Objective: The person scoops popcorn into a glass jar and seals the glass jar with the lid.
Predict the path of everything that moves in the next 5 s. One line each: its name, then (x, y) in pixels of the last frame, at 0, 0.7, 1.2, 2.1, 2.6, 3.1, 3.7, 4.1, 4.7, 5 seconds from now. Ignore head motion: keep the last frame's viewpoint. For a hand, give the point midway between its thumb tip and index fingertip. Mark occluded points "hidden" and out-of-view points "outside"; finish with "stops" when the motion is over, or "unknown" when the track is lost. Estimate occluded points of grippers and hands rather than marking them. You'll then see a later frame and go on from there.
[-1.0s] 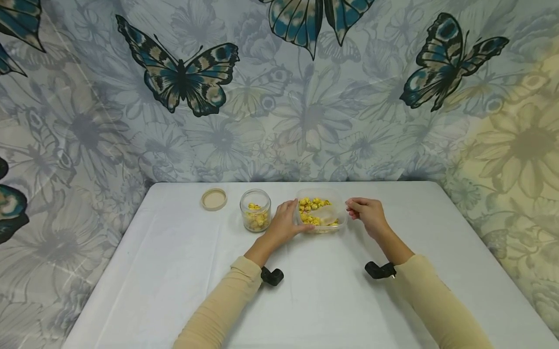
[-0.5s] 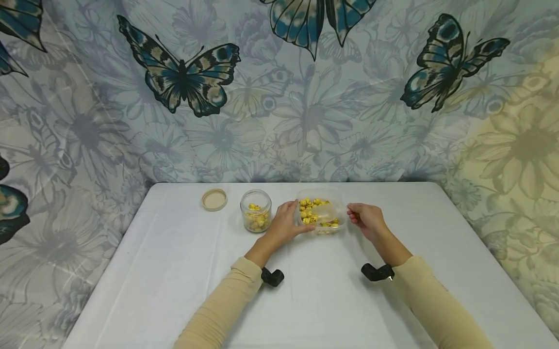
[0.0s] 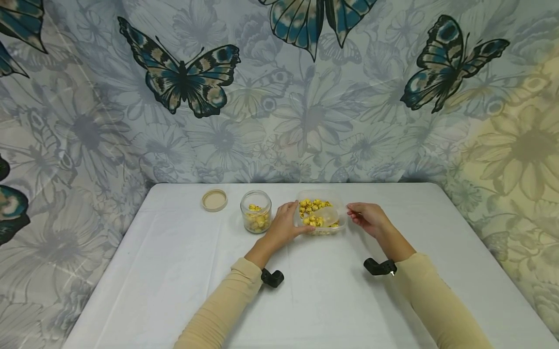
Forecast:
translucent plastic scoop: (328, 213) (327, 210) (328, 208) (328, 207) (329, 207) (329, 207) (329, 206) (328, 205) (330, 202) (329, 198)
right hand: (355, 206) (356, 206) (358, 205) (359, 205) (361, 204) (360, 204) (361, 202) (361, 200) (361, 195) (361, 191)

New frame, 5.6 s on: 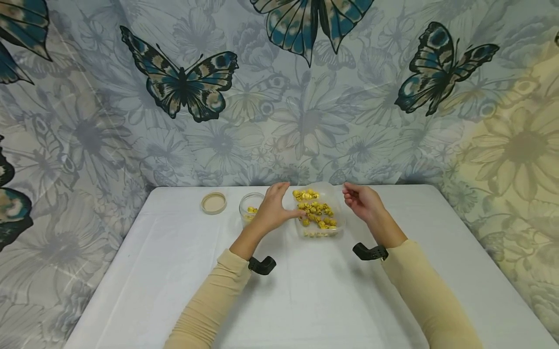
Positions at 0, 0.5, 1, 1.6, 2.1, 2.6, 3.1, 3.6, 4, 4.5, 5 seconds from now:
translucent plastic scoop: (321, 190) (311, 187) (301, 188) (293, 190) (290, 191) (287, 187) (279, 182) (281, 184) stops
left hand: (305, 197) (285, 191) (270, 193) (259, 204) stops
right hand: (354, 183) (345, 180) (333, 180) (324, 182) (320, 182) (314, 174) (303, 164) (308, 167) stops

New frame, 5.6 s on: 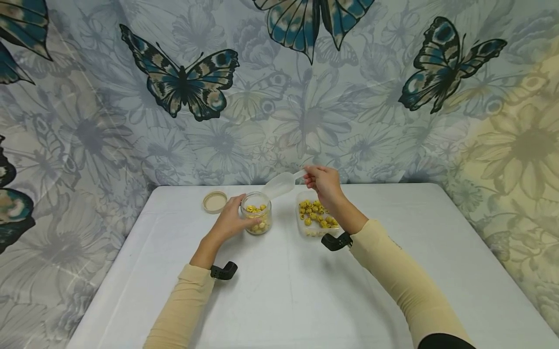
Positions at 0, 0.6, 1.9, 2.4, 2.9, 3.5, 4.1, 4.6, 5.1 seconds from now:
translucent plastic scoop: (284, 182) (294, 178) (331, 177) (337, 187) (338, 191) (335, 193) (329, 203) (326, 210) (329, 211)
left hand: (260, 206) (266, 196) (307, 200) (314, 206) (314, 211) (314, 215) unknown
right hand: (312, 166) (323, 161) (361, 161) (364, 170) (362, 173) (353, 174) (354, 191) (352, 197) (355, 197)

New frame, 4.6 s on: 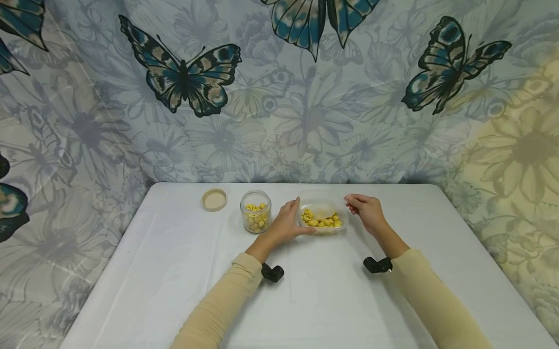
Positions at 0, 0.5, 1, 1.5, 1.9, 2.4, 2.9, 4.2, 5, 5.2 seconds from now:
translucent plastic scoop: (327, 209) (330, 210) (329, 211) (329, 211) (329, 211) (332, 211) (333, 210) (334, 207) (334, 200) (333, 196)
right hand: (353, 197) (356, 197) (355, 203) (356, 206) (356, 206) (362, 204) (363, 203) (365, 200) (367, 191) (366, 187)

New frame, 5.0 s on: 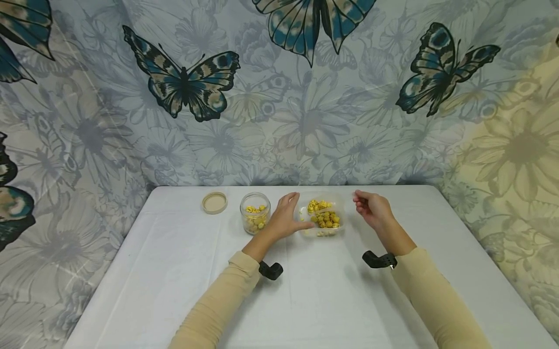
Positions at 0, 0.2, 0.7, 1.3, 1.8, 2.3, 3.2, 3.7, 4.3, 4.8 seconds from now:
translucent plastic scoop: (332, 201) (331, 197) (322, 189) (310, 185) (298, 185) (291, 188) (285, 187) (280, 182) (276, 181) (275, 181)
left hand: (314, 208) (314, 203) (308, 196) (289, 193) (274, 194) (265, 199) (261, 206) stops
right hand: (364, 192) (363, 188) (354, 180) (340, 175) (327, 175) (321, 177) (313, 174) (305, 165) (296, 160) (295, 160)

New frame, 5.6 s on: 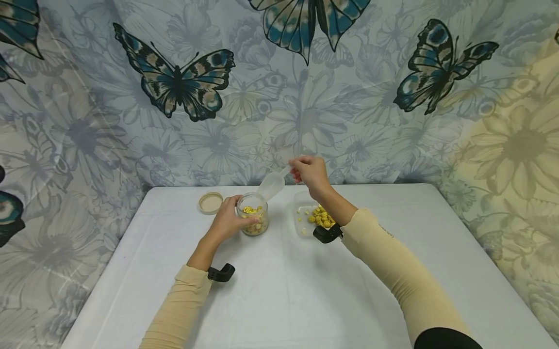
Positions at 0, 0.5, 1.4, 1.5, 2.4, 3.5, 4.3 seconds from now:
translucent plastic scoop: (273, 182) (274, 183) (283, 180) (285, 179) (303, 171) (325, 180) (334, 190)
left hand: (257, 208) (257, 208) (257, 205) (257, 205) (276, 187) unknown
right hand: (296, 161) (298, 162) (311, 160) (313, 159) (334, 153) (352, 163) (351, 169)

